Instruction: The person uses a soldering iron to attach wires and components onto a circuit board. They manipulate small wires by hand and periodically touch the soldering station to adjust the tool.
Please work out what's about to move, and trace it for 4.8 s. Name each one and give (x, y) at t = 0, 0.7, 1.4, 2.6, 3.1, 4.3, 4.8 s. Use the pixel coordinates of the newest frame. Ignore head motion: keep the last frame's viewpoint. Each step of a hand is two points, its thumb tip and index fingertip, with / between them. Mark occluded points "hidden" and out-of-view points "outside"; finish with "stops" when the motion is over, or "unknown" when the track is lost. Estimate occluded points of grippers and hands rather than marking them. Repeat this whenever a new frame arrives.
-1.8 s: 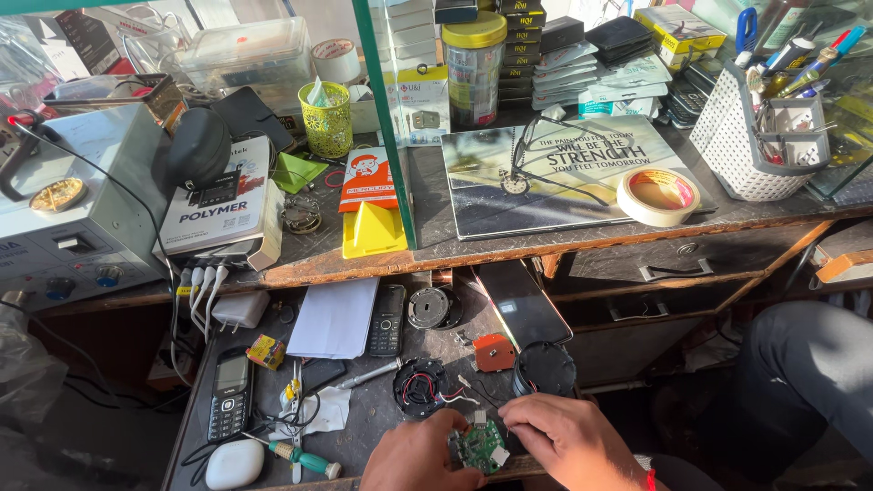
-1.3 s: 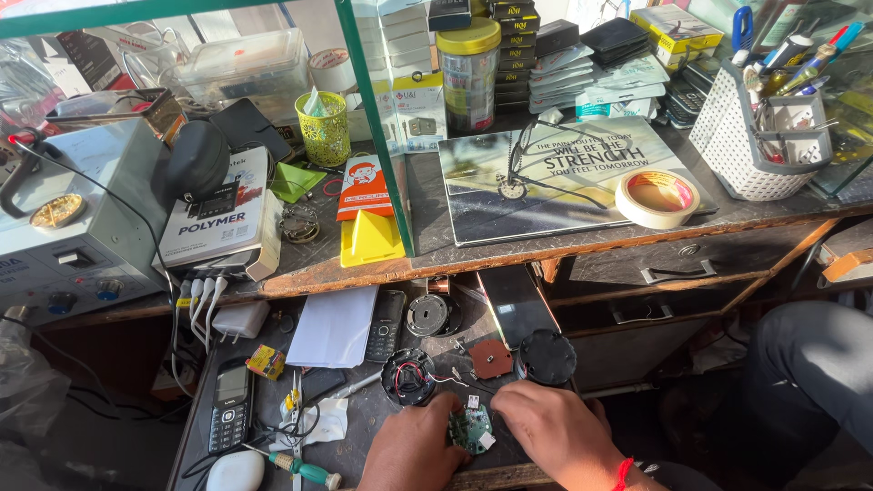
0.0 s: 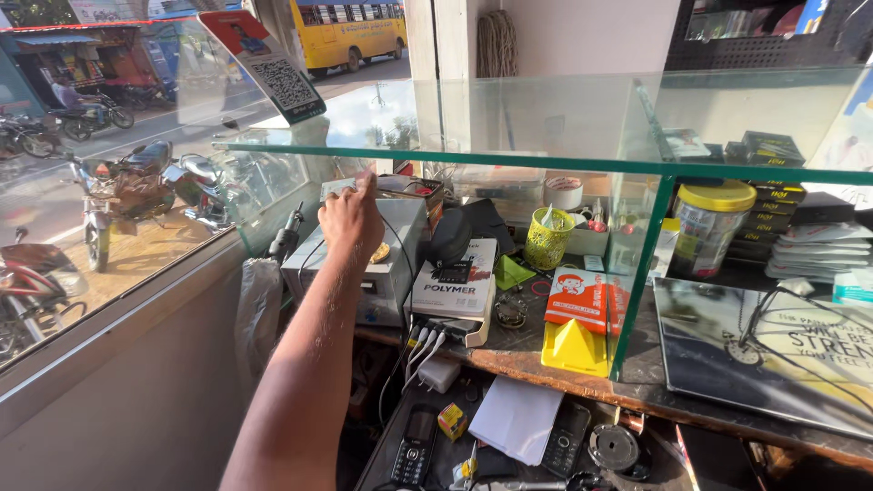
red-handled soldering iron: hidden (334, 229) (317, 233) outside outside outside outside
black round speaker cap: outside outside outside hidden (736, 489) (730, 487) (725, 486)
left hand: (364, 207)/(367, 181) (343, 223)/(340, 222) (325, 227)/(333, 220) outside outside outside outside
right hand: (662, 436)/(647, 436) (666, 424)/(628, 421) outside outside outside outside outside

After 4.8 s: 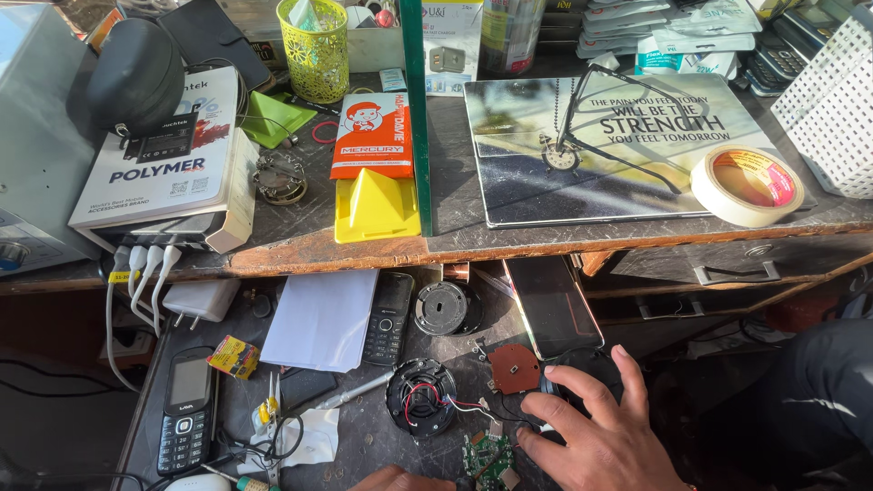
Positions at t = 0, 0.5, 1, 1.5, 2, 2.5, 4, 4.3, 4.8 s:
left hand: (438, 485)/(438, 479) (441, 488)/(437, 481) (450, 483)/(436, 472) stops

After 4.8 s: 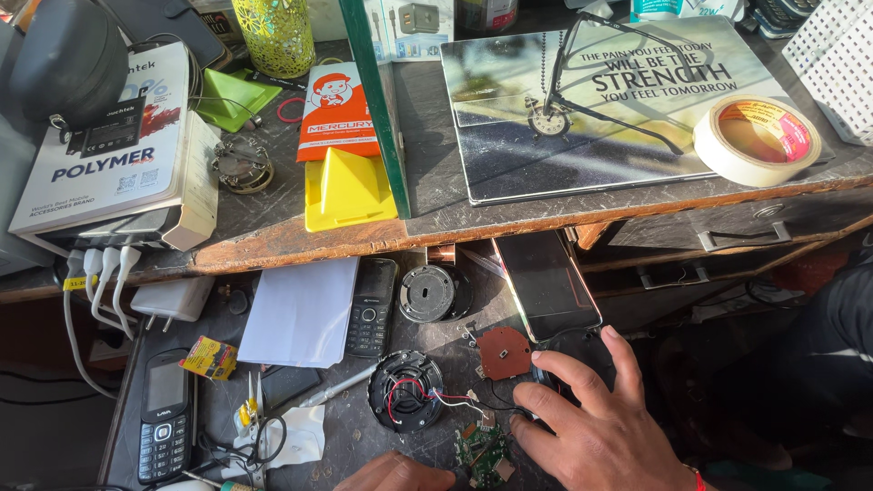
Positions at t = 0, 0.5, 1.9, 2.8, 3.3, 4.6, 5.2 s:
red-handled soldering iron: (458, 480) (458, 481) (454, 481) (433, 484) (404, 480) (391, 470) (387, 479)
black round speaker cap: (572, 364) (571, 365) (569, 366) (571, 366) (572, 382) hidden (534, 402)
left hand: (447, 481)/(436, 474) (447, 481)/(434, 474) (446, 485)/(433, 477) outside/(405, 490) outside (376, 486)/(366, 469) outside/(357, 476)
right hand: (521, 447)/(523, 436) (520, 447)/(523, 433) (516, 451)/(519, 433) (513, 452)/(516, 431) (529, 457)/(523, 457) (491, 421)/(492, 407) (511, 438)/(499, 402)

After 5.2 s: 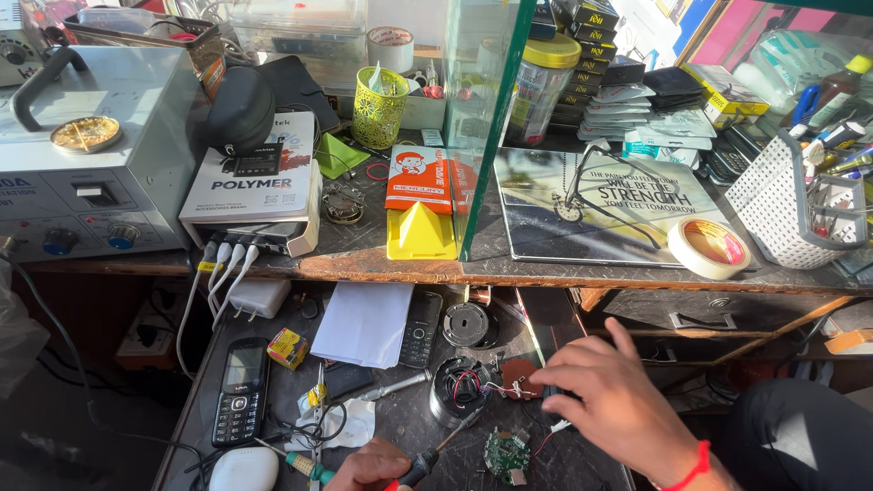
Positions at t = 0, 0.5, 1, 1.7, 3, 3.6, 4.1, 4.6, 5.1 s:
green circuit board: (506, 456) (498, 462) (505, 452) (498, 450) (507, 428) (504, 434) (509, 433) (516, 427) (514, 442)
red-handled soldering iron: (419, 468) (418, 471) (420, 470) (425, 470) (434, 471) (431, 475) (431, 474) (429, 473) (474, 425)
black round speaker cap: (559, 389) (582, 393) stops
left hand: (402, 483)/(395, 461) (407, 483)/(397, 462) (413, 474)/(401, 460) (418, 476)/(404, 461) (429, 475)/(416, 465) (426, 473)/(414, 463) (425, 476)/(411, 464) (423, 475)/(411, 463) (505, 451)/(500, 448)
right hand: (547, 405)/(538, 381) (510, 477)/(505, 425) (513, 475)/(523, 397) (508, 472)/(512, 394) (504, 462)/(552, 365) (508, 455)/(504, 414) (514, 437)/(514, 422) (519, 460)/(515, 440) (522, 441)/(516, 421)

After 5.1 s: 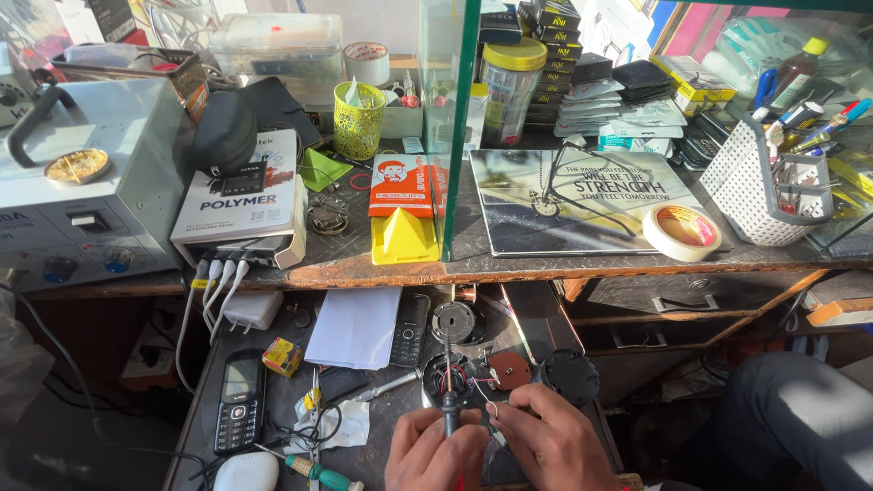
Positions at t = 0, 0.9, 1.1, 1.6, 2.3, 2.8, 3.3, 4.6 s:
green circuit board: (496, 428) (510, 423) (514, 422) (502, 430) (504, 416) (480, 440) (485, 439) (472, 410)
red-handled soldering iron: (452, 413) (473, 405) (469, 406) (462, 405) (411, 443) (408, 444) (416, 441) (433, 389)
black round speaker cap: (567, 376) (567, 376) (567, 376) (567, 376) (567, 376) (567, 376) (567, 376) (554, 358)
left hand: (482, 436)/(476, 432) (492, 424)/(497, 406) (489, 423)/(491, 410) (488, 421)/(487, 412) (456, 458)/(442, 450) (449, 455)/(436, 448) (451, 456)/(441, 445) (471, 441)/(459, 402)
right hand: (500, 426)/(494, 406) (511, 428)/(499, 407) (501, 422)/(503, 389) (500, 415)/(494, 402) (502, 466)/(511, 428) (498, 464)/(489, 456) (482, 475)/(515, 448) (526, 363)/(523, 339)

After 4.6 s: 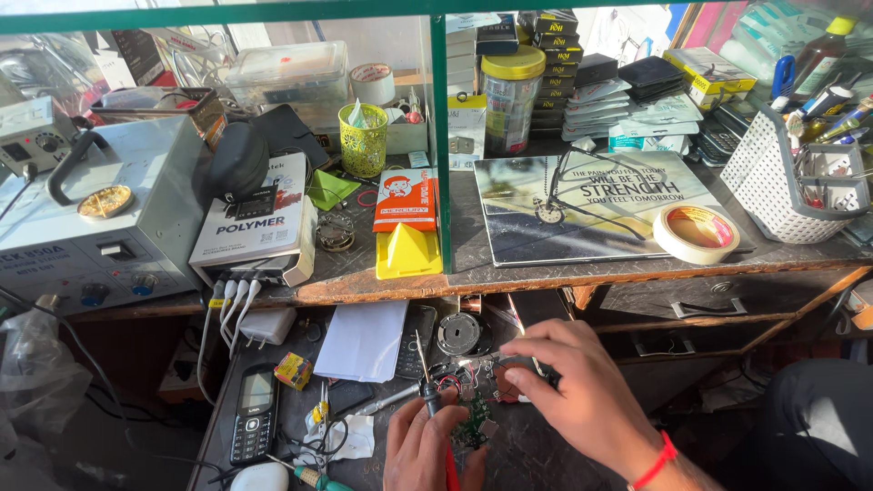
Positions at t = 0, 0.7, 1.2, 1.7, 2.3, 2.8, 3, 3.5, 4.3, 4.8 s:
red-handled soldering iron: (434, 404) (432, 411) (431, 400) (448, 404) (451, 406) (452, 408) (451, 407) (448, 408) (425, 435) (446, 404)
black round speaker cap: (548, 371) (524, 436) stops
left hand: (474, 456)/(459, 416) (487, 470)/(454, 419) (479, 458)/(450, 403) (509, 461)/(474, 401) (495, 463)/(475, 412) (493, 464)/(476, 411) (491, 465)/(477, 411) (489, 466)/(475, 410) (438, 462)/(423, 419) (491, 422)/(482, 407)
right hand: (515, 377)/(512, 352) (538, 411)/(524, 391) (525, 382)/(512, 368) (520, 388)/(507, 374) (520, 385)/(523, 376) (512, 380)/(498, 377) (509, 386)/(496, 386) (505, 381)/(495, 382) (496, 398)/(488, 386) (495, 411)/(489, 394)

